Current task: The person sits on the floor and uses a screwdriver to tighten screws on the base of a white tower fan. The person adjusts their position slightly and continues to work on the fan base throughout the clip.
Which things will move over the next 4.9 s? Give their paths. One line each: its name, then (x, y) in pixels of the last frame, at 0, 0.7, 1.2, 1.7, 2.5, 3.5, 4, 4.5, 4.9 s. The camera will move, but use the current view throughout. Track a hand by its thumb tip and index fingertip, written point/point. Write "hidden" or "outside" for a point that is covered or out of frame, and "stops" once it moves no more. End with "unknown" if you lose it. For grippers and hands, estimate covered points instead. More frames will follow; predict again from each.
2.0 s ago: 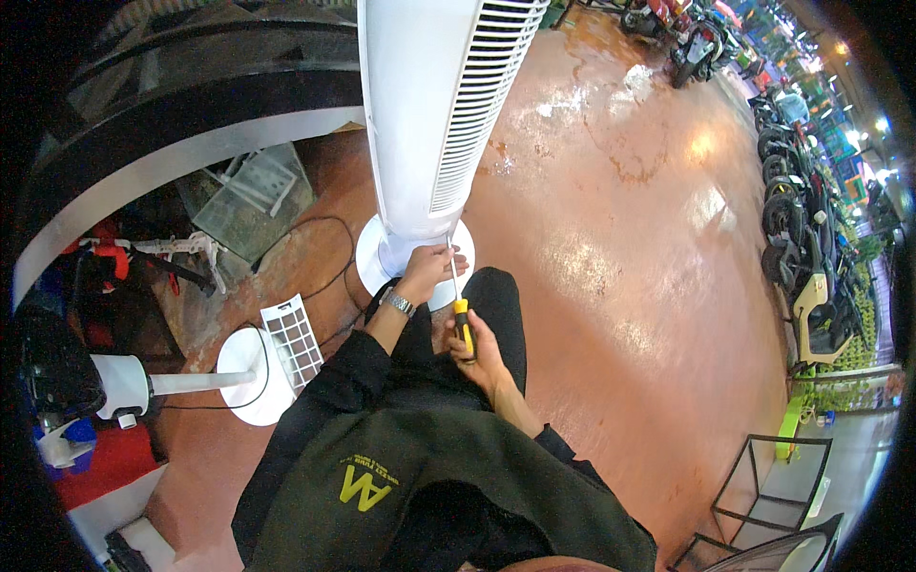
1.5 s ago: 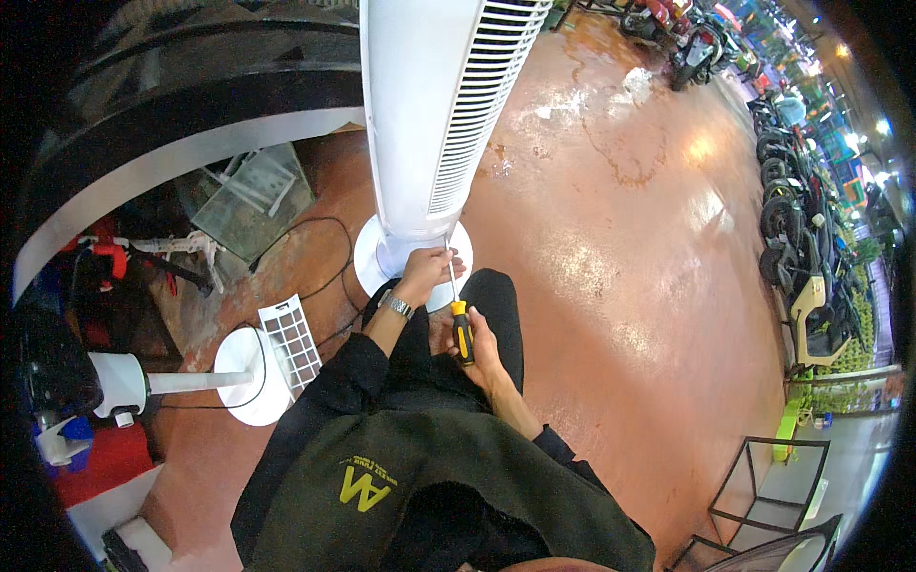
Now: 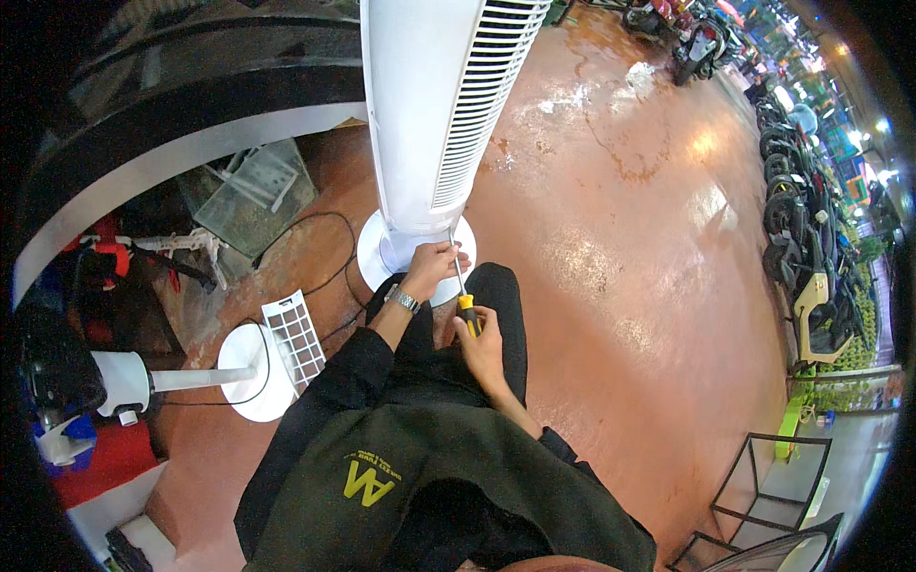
yellow and black screwdriver: (464, 299) (466, 294) (462, 301) (457, 304) (452, 306) (482, 303) (535, 334) (526, 340) (523, 346)
left hand: (456, 246)/(461, 248) (457, 243)/(463, 246) (456, 249)/(461, 251) (455, 249)/(459, 253) (449, 252)/(454, 258) (411, 257)/(415, 261) (356, 332)/(348, 330) stops
right hand: (461, 318)/(477, 309) (479, 312)/(460, 316) (467, 316)/(470, 314) (465, 315)/(454, 315) (457, 316)/(445, 319) (493, 306)/(476, 316) (545, 337)/(528, 343) (539, 342)/(521, 349) (535, 349)/(518, 355)

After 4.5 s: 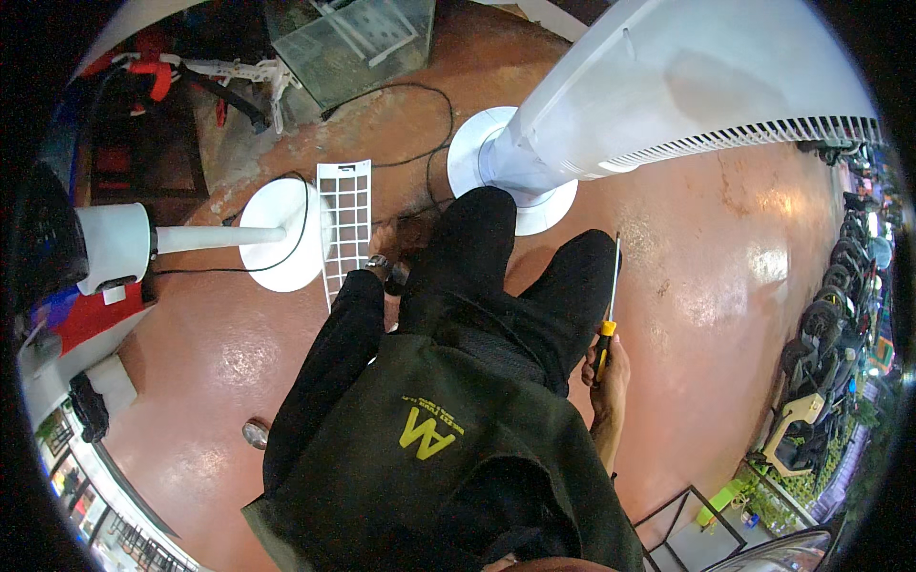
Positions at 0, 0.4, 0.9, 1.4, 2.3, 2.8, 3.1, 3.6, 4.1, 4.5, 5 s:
yellow and black screwdriver: (608, 326) (601, 330) (584, 321) (574, 298) (589, 303) (596, 271) (601, 259) (604, 240) (597, 222) (580, 219) (583, 218)
small metal screw: hidden hidden hidden (564, 174) (583, 196) (596, 172) (594, 162) (596, 159) hidden hidden hidden
left hand: (410, 228)/(402, 224) (411, 223)/(404, 219) (417, 198)/(414, 197) (551, 172)/(564, 176) (575, 190)/(584, 195) (590, 169)/(596, 172) (586, 166)/(595, 162) (587, 169)/(598, 162) (582, 174)/(596, 171) (581, 177)/(587, 177) (586, 182)/(589, 184)
right hand: (620, 335)/(598, 332) (612, 339)/(591, 335) (587, 332)/(571, 327) (578, 315)/(572, 302) (591, 318)/(592, 305) (594, 291)/(600, 279) (597, 279)/(607, 267) (594, 261)/(609, 248) (593, 240)/(602, 228) (586, 241)/(597, 233) (586, 243)/(591, 234)

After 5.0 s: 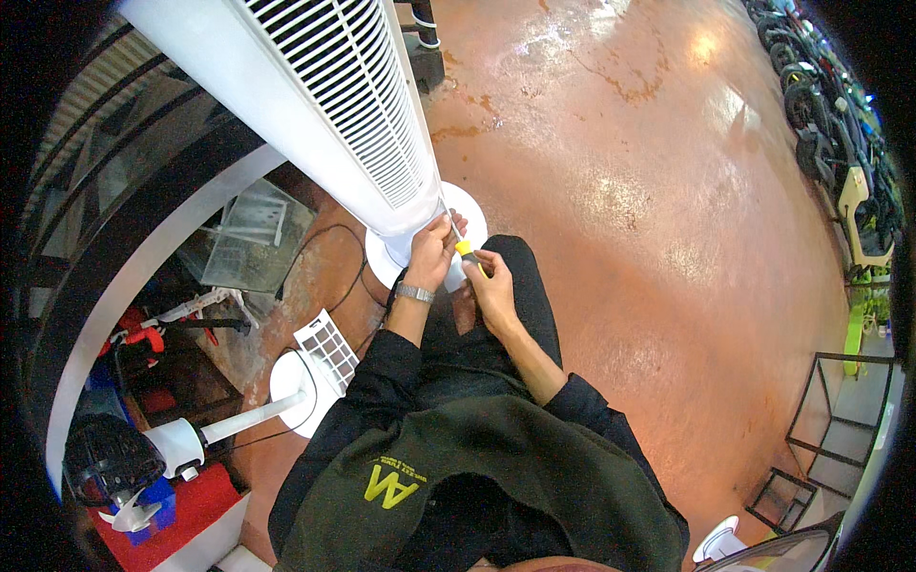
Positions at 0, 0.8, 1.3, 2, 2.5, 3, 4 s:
yellow and black screwdriver: (462, 246) (465, 241) (463, 245) (470, 238) (483, 235) (483, 233) (470, 240)
left hand: (445, 217)/(454, 213) (453, 215)/(460, 213) (455, 220)/(462, 216) (457, 213)/(470, 211) (466, 202)/(472, 206) (471, 202)/(477, 205) (451, 207)/(460, 204)
right hand: (470, 265)/(476, 253) (487, 252)/(472, 257) (477, 262)/(481, 256) (491, 247)/(478, 251) (495, 249)/(487, 250) (484, 263)/(497, 248) (484, 260)/(478, 260)

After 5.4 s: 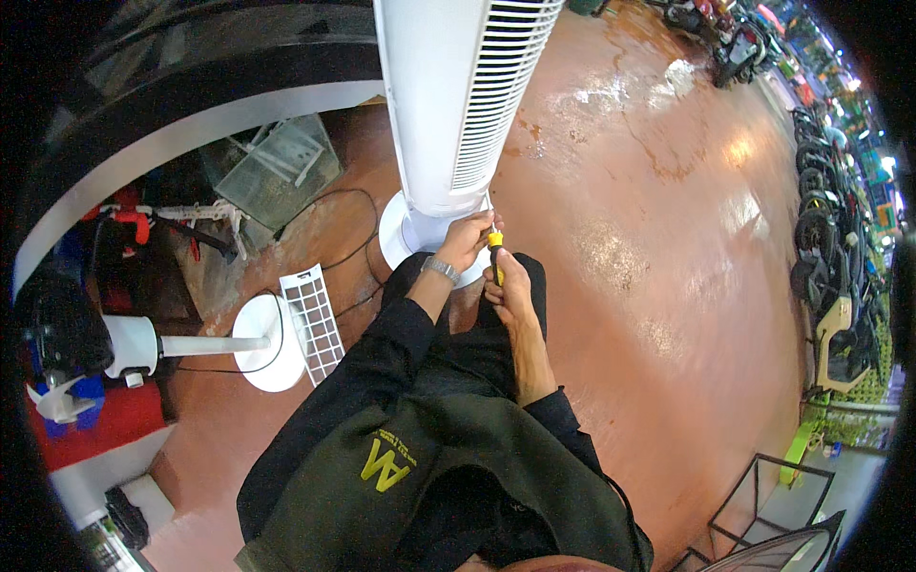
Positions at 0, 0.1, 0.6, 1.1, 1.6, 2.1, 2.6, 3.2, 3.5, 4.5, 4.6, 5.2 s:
yellow and black screwdriver: (495, 240) (494, 239) (509, 262) (552, 319) (514, 312) (472, 323) (469, 324) (480, 315) (474, 311) (467, 295) (467, 294) (475, 299)
small metal screw: hidden hidden hidden hidden hidden (392, 258) (395, 261) (410, 253) (432, 245) (437, 225) (440, 224) hidden
left hand: (490, 213)/(497, 213) (491, 213)/(497, 213) (360, 272)/(362, 272) (379, 308)/(375, 309) (379, 283)/(370, 277) (385, 258)/(394, 253) (387, 259)/(395, 258) (404, 248)/(410, 250) (428, 235)/(433, 229) (433, 214)/(428, 202) (434, 214)/(433, 201) (453, 224)/(452, 219)
right hand: (502, 251)/(491, 255) (505, 250)/(493, 255) (510, 279)/(506, 274) (554, 338)/(550, 330) (516, 331)/(519, 317) (480, 344)/(481, 322) (478, 344)/(482, 319) (488, 340)/(492, 314) (475, 331)/(482, 310) (468, 315)/(475, 297) (468, 315)/(477, 297) (476, 318)/(484, 301)

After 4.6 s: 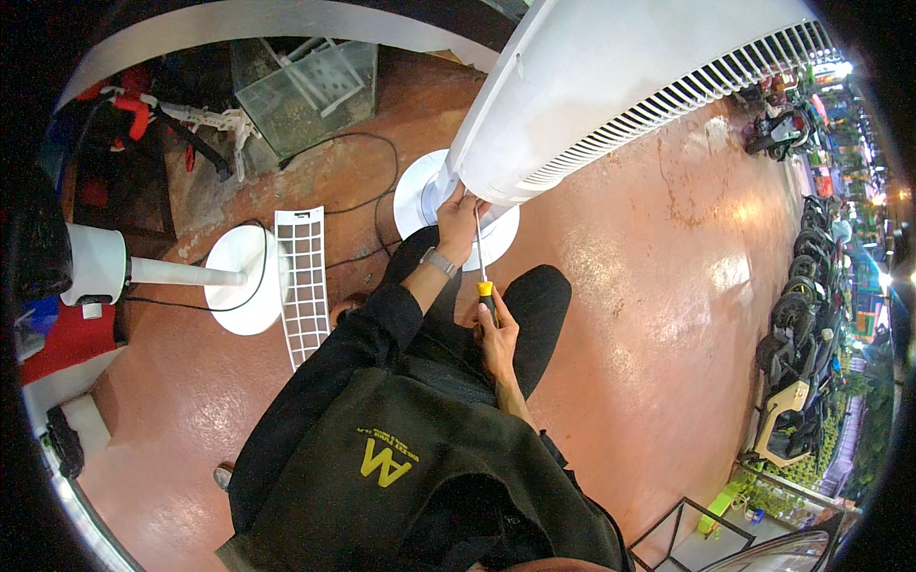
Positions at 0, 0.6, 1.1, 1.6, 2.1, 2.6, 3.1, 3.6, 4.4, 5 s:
small metal screw: (475, 204) hidden hidden hidden (468, 199) (470, 204) (465, 192) (460, 180) (451, 180) hidden
left hand: (473, 192)/(475, 178) (486, 207)/(486, 202) (493, 213)/(492, 211) (470, 204)/(458, 178) (465, 194)/(466, 177) (472, 195)/(480, 186) (468, 193)/(478, 187) (461, 183)/(453, 177) (455, 180)/(447, 182) (457, 178)/(454, 179)

